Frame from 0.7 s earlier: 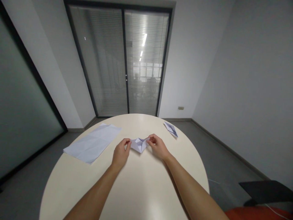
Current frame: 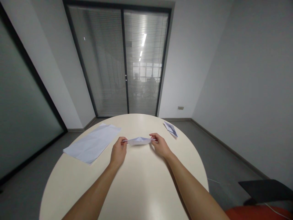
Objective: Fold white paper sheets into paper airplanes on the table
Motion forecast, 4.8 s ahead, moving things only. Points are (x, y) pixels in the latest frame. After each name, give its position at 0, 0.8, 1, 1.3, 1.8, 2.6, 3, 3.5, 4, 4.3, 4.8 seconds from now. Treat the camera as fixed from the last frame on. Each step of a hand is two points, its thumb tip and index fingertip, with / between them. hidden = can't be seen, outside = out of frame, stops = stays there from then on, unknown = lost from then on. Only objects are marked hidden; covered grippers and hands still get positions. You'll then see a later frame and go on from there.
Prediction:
folded white paper boat: (140, 141) (140, 143) (139, 145) (141, 147) (140, 147) (142, 140) (155, 130) (158, 129) (160, 128) (162, 127) (164, 129)
left hand: (126, 142)/(127, 141) (129, 145)/(131, 144) (131, 147)/(134, 145) (138, 149)/(140, 148) (137, 149)/(138, 149) (128, 146)/(130, 137) (131, 150)/(131, 142) (132, 150)/(131, 143) (131, 150)/(131, 143) (132, 150)/(132, 143) (112, 145)/(111, 138)
right hand: (152, 141)/(149, 136) (145, 147)/(143, 143) (145, 146)/(144, 145) (143, 148)/(143, 147) (141, 148)/(141, 148) (153, 142)/(150, 138) (163, 136)/(161, 131) (161, 139)/(158, 135) (159, 138)/(159, 133) (161, 136)/(162, 132) (154, 140)/(153, 137)

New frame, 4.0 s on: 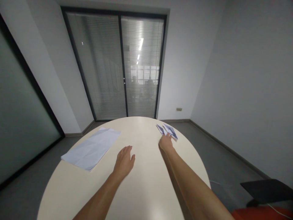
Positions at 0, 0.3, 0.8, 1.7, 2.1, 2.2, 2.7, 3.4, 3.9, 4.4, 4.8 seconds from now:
white paper sheet: (91, 149) (91, 149) (94, 149) (98, 149) (139, 154) (144, 158) (143, 163) (143, 164) (143, 164) (144, 158) (140, 160)
left hand: (132, 154)/(132, 147) (133, 154)/(133, 147) (113, 150)/(111, 143) (113, 143)/(112, 142) (146, 169)/(146, 171) (150, 173)/(150, 174) (139, 163)/(138, 151) (136, 159)/(132, 149) (136, 161)/(134, 150) (135, 156)/(130, 147) (131, 157)/(126, 148)
right hand: (160, 141)/(160, 136) (162, 139)/(163, 135) (155, 143)/(154, 140) (153, 145)/(151, 141) (152, 141)/(151, 137) (150, 145)/(150, 140) (138, 156)/(138, 148) (147, 149)/(148, 142) (149, 147)/(151, 140) (138, 157)/(138, 147) (150, 148)/(152, 140)

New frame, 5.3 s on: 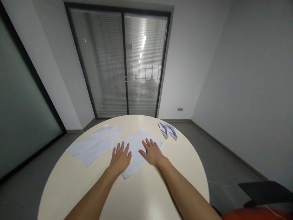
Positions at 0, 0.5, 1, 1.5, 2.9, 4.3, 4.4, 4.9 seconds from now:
white paper sheet: (136, 152) (140, 154) (136, 147) (138, 147) (136, 144) stops
left hand: (130, 153)/(128, 144) (133, 155)/(130, 155) (132, 151)/(133, 145) (136, 155)/(137, 147) (136, 155)/(135, 146) (128, 145)/(126, 143) (128, 144)/(126, 143) (127, 144)/(125, 141)
right hand: (139, 151)/(143, 141) (146, 145)/(145, 142) (137, 156)/(136, 146) (141, 152)/(140, 143) (141, 162)/(138, 149) (148, 143)/(147, 139) (148, 142)/(148, 136) (150, 139)/(150, 135)

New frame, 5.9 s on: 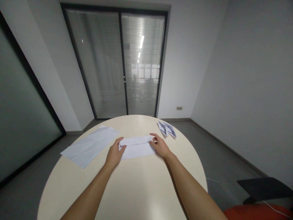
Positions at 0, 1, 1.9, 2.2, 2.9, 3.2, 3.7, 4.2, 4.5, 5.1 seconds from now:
white paper sheet: (136, 147) (136, 154) (139, 153) (138, 154) (138, 155) (138, 155) (134, 156) (137, 152) (136, 152) (136, 148)
left hand: (125, 145)/(123, 138) (123, 142)/(123, 144) (133, 153)/(133, 144) (133, 152)/(134, 145) (140, 157)/(136, 146) (136, 153)/(132, 144) (127, 150)/(121, 142) (134, 153)/(129, 145) (130, 151)/(126, 143) (134, 153)/(133, 145)
right hand: (150, 142)/(150, 135) (150, 141)/(150, 144) (151, 141)/(150, 136) (138, 152)/(132, 144) (141, 149)/(142, 141) (139, 152)/(143, 140) (138, 153)/(144, 140) unknown

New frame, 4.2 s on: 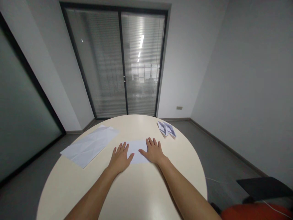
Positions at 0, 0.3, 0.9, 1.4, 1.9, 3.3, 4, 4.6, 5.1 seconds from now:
left hand: (133, 153)/(129, 145) (130, 151)/(126, 143) (133, 153)/(133, 145) (130, 151)/(129, 144) (134, 156)/(135, 147) (126, 149)/(124, 143) (135, 154)/(132, 145) (134, 156)/(135, 147) (133, 155)/(133, 147)

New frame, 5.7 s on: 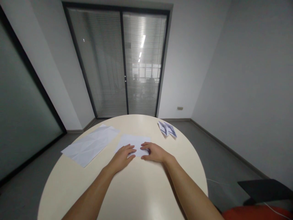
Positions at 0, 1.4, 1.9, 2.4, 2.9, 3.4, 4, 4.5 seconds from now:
left hand: (134, 155)/(137, 151) (135, 157)/(138, 154) (135, 156)/(137, 154) (135, 153)/(137, 153) (134, 152)/(137, 152) (133, 152)/(134, 153) (132, 151)/(132, 151) (133, 150)/(133, 145)
right hand: (142, 159)/(140, 149) (147, 160)/(145, 149) (146, 158)/(144, 150) (145, 153)/(143, 149) (146, 146)/(145, 150) (146, 143)/(144, 144) (145, 147)/(142, 138) (137, 156)/(136, 145)

